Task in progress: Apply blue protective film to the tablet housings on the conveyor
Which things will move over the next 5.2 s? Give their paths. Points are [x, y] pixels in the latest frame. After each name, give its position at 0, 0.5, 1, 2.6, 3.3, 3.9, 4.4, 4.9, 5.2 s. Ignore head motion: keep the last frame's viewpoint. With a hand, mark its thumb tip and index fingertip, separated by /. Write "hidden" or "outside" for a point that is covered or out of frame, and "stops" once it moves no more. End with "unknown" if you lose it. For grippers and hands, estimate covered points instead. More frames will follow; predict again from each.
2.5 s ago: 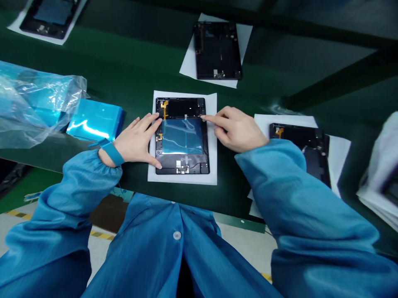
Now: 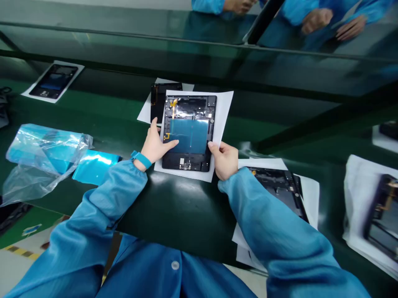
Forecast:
black tablet housing on white paper: [188, 132] [206, 118] [226, 102] [192, 143] stops
black tablet housing on white paper: [159, 99] [161, 102] hidden [171, 171] [172, 166] stops
blue protective film sheet: hidden hidden hidden [91, 158] [148, 200] [143, 213] [139, 224] [162, 217] [162, 202]
left hand: [175, 140]/[155, 116] [145, 110]/[138, 107] unknown

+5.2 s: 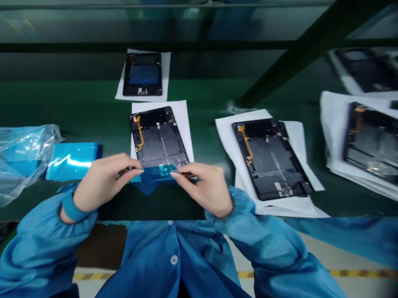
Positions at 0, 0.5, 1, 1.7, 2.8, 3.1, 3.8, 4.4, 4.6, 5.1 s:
black tablet housing on white paper: [159, 139] [162, 142] [167, 148] [168, 148] [167, 148] [166, 148] [165, 148] [164, 151] [163, 148] [158, 140]
blue protective film sheet: [154, 175] [170, 143] [169, 150] [171, 151] [172, 152] [172, 151] [172, 152] [170, 153] [168, 151] [163, 143]
left hand: [143, 172]/[142, 171] [148, 176]/[146, 172] [148, 189]/[146, 179] [149, 188]/[147, 179] [149, 189]/[147, 180] [149, 188]/[147, 179] [149, 189]/[147, 180] [149, 190]/[147, 180] [148, 188]/[146, 178] [146, 178]/[145, 169]
right hand: [173, 175]/[173, 176] [177, 140]/[186, 143] [172, 150]/[185, 151] [173, 149]/[186, 151] [173, 150]/[185, 152] [174, 150]/[186, 152] [176, 152]/[186, 152] [176, 154]/[184, 151] [175, 151]/[182, 149] [174, 142]/[176, 139]

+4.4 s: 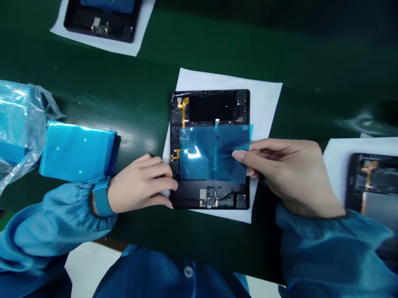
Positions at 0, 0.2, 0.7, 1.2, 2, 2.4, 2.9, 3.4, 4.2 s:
black tablet housing on white paper: [210, 150] [208, 146] [202, 130] [201, 136] stops
blue protective film sheet: [214, 152] [212, 149] [202, 135] [203, 134] [203, 135] [202, 135] [199, 135] [197, 132] [203, 135]
left hand: [177, 206]/[174, 187] [176, 202]/[172, 185] [175, 187]/[171, 172] [176, 154]/[183, 142] [184, 143]/[190, 129] [184, 143]/[189, 130] [184, 142]/[191, 130] [191, 143]/[196, 125] [205, 159]/[202, 119]
right hand: [228, 158]/[239, 154] [227, 153]/[237, 149] [222, 135]/[227, 130] [242, 121]/[241, 121] [218, 102]/[224, 111] [217, 101]/[226, 112] [220, 113]/[221, 110] [221, 123]/[220, 126] [224, 138]/[230, 137]

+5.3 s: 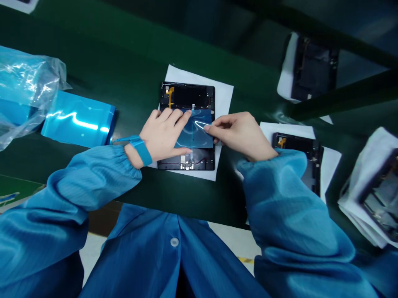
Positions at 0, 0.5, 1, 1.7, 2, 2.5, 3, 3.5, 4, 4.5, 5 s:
left hand: [189, 149]/[189, 111] [189, 149]/[189, 111] [187, 143]/[193, 121] [190, 141]/[202, 125] [192, 141]/[203, 126] [194, 139]/[200, 114] [194, 144]/[201, 136] [175, 162]/[181, 145] [168, 152]/[172, 140] [166, 154]/[173, 142] [164, 156]/[173, 143]

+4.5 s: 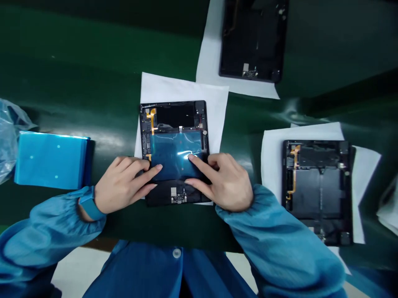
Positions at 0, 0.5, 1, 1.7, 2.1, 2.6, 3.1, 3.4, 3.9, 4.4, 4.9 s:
black tablet housing on white paper: [176, 153] [176, 153] [176, 153] [176, 153] [176, 153] [176, 153] [176, 153] [179, 150] [176, 152] [179, 140] [188, 141]
blue protective film sheet: [177, 155] [177, 155] [177, 155] [177, 155] [177, 155] [177, 155] [177, 155] [179, 155] [175, 155] [182, 155] [187, 152]
left hand: [153, 181]/[159, 166] [151, 183]/[159, 168] [150, 183]/[159, 168] [154, 186]/[161, 165] [154, 186]/[159, 165] [150, 184]/[159, 165] [143, 169]/[146, 159] [144, 163]/[130, 165] [141, 164]/[137, 165] [142, 165]/[125, 125] [146, 163]/[146, 148]
right hand: [189, 175]/[194, 152] [193, 169]/[199, 148] [181, 177]/[194, 152] [191, 161]/[197, 139] [186, 175]/[193, 149] [219, 160]/[216, 145] [225, 150]/[220, 138] [222, 148]/[219, 142] [207, 146]/[206, 141] [217, 151]/[232, 135] [222, 146]/[220, 135]

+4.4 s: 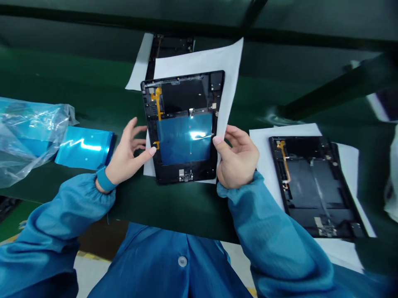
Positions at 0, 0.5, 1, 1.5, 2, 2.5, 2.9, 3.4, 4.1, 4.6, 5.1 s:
black tablet housing on white paper: [183, 128] [189, 124] [203, 92] [198, 77] [205, 68] [213, 58] [166, 63] stops
black tablet housing on white paper: [171, 47] [171, 47] [171, 47] [171, 47] [141, 54] [128, 43] [155, 116] [190, 158] [197, 157] stops
blue protective film sheet: [185, 139] [188, 131] [201, 101] [198, 79] [205, 72] [213, 57] [166, 64] stops
blue protective film sheet: hidden hidden hidden hidden hidden hidden hidden [96, 144] [102, 169] [131, 194] [62, 150]
pale blue film backing sheet: hidden hidden hidden hidden hidden hidden hidden hidden hidden [147, 189] [98, 237]
left hand: [154, 150]/[144, 122] [159, 142]/[159, 136] [165, 116]/[159, 115] [151, 97]/[145, 92] [115, 73]/[103, 69] [99, 58]/[95, 49] [114, 137]/[109, 135] [111, 144]/[97, 141] [104, 161]/[94, 171] [137, 186]/[121, 192] [34, 149]/[25, 156]
right hand: [213, 138]/[224, 129] [214, 130]/[214, 127] [228, 104]/[227, 102] [218, 78]/[219, 81] [223, 68]/[223, 71] [225, 49]/[233, 46] [201, 104]/[163, 123] [203, 154]/[199, 154] [148, 198]/[159, 159] [152, 194]/[155, 188] [106, 230]/[108, 234]

